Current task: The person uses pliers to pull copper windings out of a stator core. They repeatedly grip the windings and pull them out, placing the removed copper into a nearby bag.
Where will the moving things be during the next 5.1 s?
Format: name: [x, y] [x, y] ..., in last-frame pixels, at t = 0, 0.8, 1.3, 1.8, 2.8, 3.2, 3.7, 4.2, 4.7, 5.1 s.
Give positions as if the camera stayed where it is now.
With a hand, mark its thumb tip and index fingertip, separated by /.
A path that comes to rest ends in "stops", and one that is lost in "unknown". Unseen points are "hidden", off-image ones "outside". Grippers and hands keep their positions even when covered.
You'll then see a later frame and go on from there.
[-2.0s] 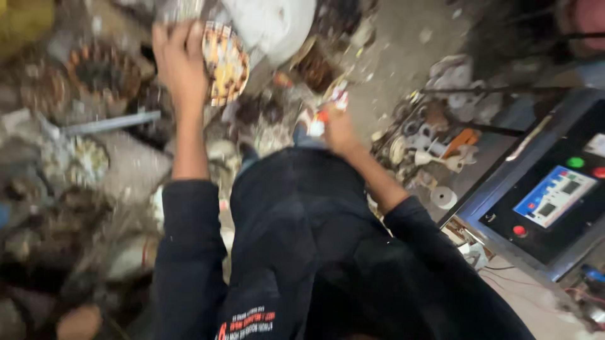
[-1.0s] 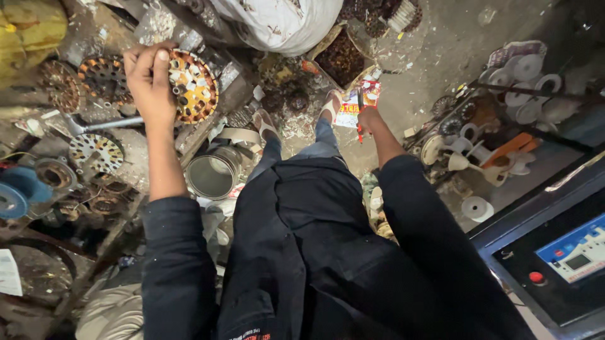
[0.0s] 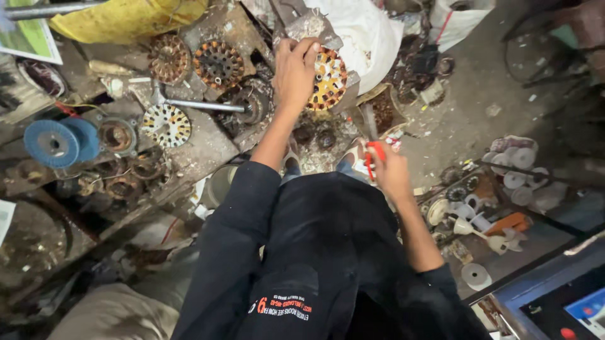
red-handled long-nose pliers: [374, 145] [347, 132] [334, 137] [330, 124] [395, 152] [368, 131] [364, 120] [341, 131] [345, 124] [341, 127]
left hand: [315, 47]/[315, 44] [329, 58]/[323, 52] [326, 54]/[320, 49] [323, 52]/[314, 48] [315, 51]/[308, 49] [323, 47]/[317, 45] [325, 51]/[319, 48] [314, 55]/[308, 52] stops
right hand: [371, 148]/[372, 145] [351, 145]/[351, 138] [340, 130]/[330, 135] [340, 137]/[337, 127] [388, 150]/[386, 146] [368, 137]/[371, 133] [372, 134]/[372, 131] [347, 135]/[336, 136] [339, 131]/[342, 134] [341, 132]/[345, 127]

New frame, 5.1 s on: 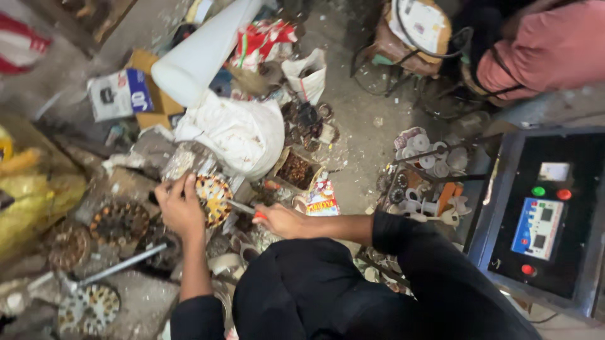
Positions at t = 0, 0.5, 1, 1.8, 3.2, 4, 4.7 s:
red-handled long-nose pliers: [255, 213] [267, 201] [266, 200] [267, 202] [253, 214] [248, 242] [338, 220]
left hand: [193, 177]/[187, 175] [195, 168]/[192, 166] [197, 168]/[194, 165] [196, 169]/[192, 165] [191, 176]/[183, 174] [182, 183]/[176, 181] [184, 182]/[175, 182]
right hand: [257, 218]/[259, 211] [265, 209]/[268, 212] [264, 207]/[268, 200] [262, 209]/[267, 215] [250, 223]/[256, 221] [252, 246]/[249, 240] [330, 220]/[331, 221]

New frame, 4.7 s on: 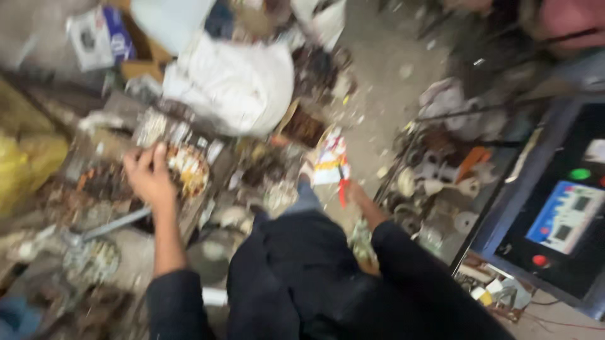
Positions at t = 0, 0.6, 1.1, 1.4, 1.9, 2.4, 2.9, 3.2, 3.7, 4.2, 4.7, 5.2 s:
red-handled long-nose pliers: [342, 186] [314, 159] [266, 180] [269, 177] [262, 170] [261, 175] [251, 182] [258, 173] [247, 177] [241, 179] [241, 183] [236, 186]
left hand: [162, 147]/[154, 146] [170, 136]/[156, 135] [174, 128]/[173, 127] [180, 126]/[179, 126] [181, 127]/[183, 128] [174, 127]/[178, 128] [174, 125]/[175, 127] [173, 129]/[170, 130] [175, 132]/[172, 133] [171, 131]/[166, 133] [168, 133]/[166, 136] [166, 133]/[163, 137]
right hand: [334, 186]/[335, 186] [305, 157]/[310, 159] [267, 186]/[269, 179] [274, 184]/[274, 175] [274, 177]/[268, 167] [263, 179]/[270, 189] [244, 188]/[256, 195] [250, 174]/[249, 165] [245, 186]/[250, 180] [239, 187]/[244, 187] [234, 192]/[243, 197] [243, 189]/[239, 183]

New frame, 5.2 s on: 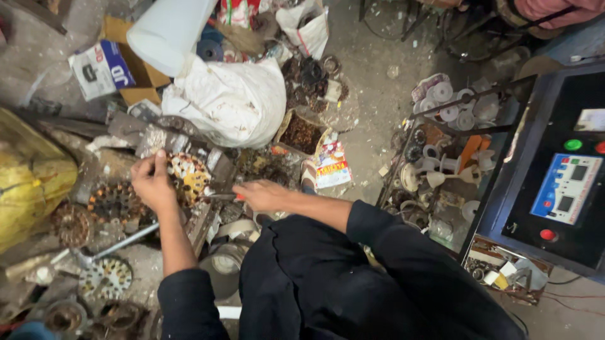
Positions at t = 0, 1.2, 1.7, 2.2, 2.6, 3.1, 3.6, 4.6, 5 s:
red-handled long-nose pliers: [235, 196] [283, 180] [258, 178] [259, 188] [247, 189] [244, 188] [240, 182] [324, 183] [337, 183]
left hand: [162, 151]/[160, 155] [164, 145]/[163, 145] [171, 146]/[172, 147] [172, 148]/[173, 148] [168, 150]/[169, 153] [165, 150]/[165, 154] [163, 149]/[163, 154] [157, 157]/[161, 162] [157, 161]/[155, 162]
right hand: [242, 199]/[237, 194] [281, 181]/[282, 178] [270, 185]/[269, 178] [260, 188]/[260, 197] [244, 196]/[249, 196] [244, 194]/[245, 202] [245, 185]/[248, 180] [319, 189]/[320, 185] [326, 175]/[327, 178]

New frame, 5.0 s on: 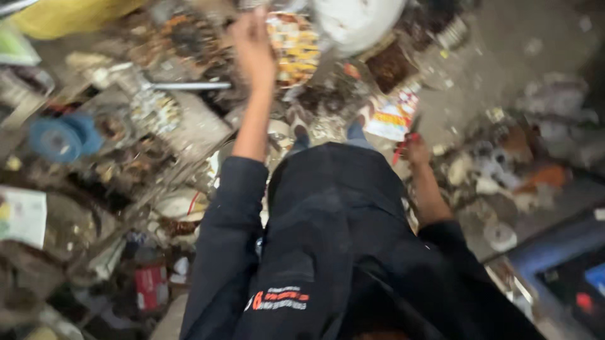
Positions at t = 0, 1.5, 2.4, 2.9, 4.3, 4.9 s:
red-handled long-nose pliers: [410, 138] [341, 107] [331, 102] [344, 118] [336, 96] [330, 98]
left hand: [259, 10]/[254, 10] [293, 14]/[287, 12] [282, 9]/[278, 9] [269, 11]/[263, 10] [283, 9]/[282, 4] [278, 6]/[276, 2]
right hand: [404, 124]/[402, 127] [342, 114]/[346, 106] [323, 104]/[324, 98] [349, 117]/[346, 107] [337, 98]/[344, 96] [318, 96]/[325, 110]

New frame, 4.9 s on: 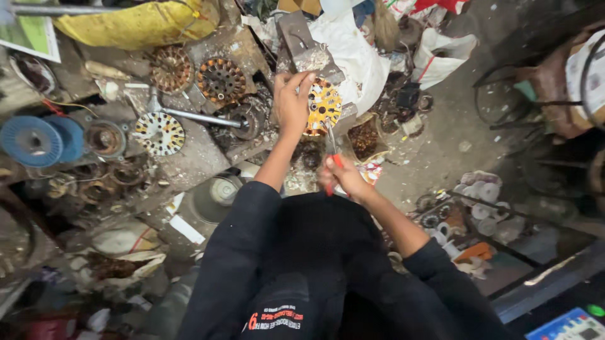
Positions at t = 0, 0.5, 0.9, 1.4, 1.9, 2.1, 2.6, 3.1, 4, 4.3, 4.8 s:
red-handled long-nose pliers: [335, 158] [331, 153] [323, 153] [327, 156] [377, 224] [379, 218] [353, 164] [348, 150] [339, 147] [333, 143] [377, 193]
left hand: [312, 79]/[308, 75] [308, 73]/[301, 71] [305, 70]/[299, 66] [298, 74]/[292, 69] [294, 77]/[292, 74] [287, 83]/[283, 85] [314, 74]/[307, 71] [319, 79]/[315, 75] [308, 69]/[302, 69] [307, 66]/[300, 65] [298, 70]/[292, 70]
right hand: [325, 154]/[328, 167] [325, 158]/[322, 154] [325, 156]/[326, 155] [326, 162]/[330, 154] [364, 216]/[366, 212] [369, 208]/[369, 206] [352, 169]/[353, 165] [351, 155]/[353, 151] [337, 152]/[338, 148] [335, 144]/[333, 137] [371, 192]/[374, 186]

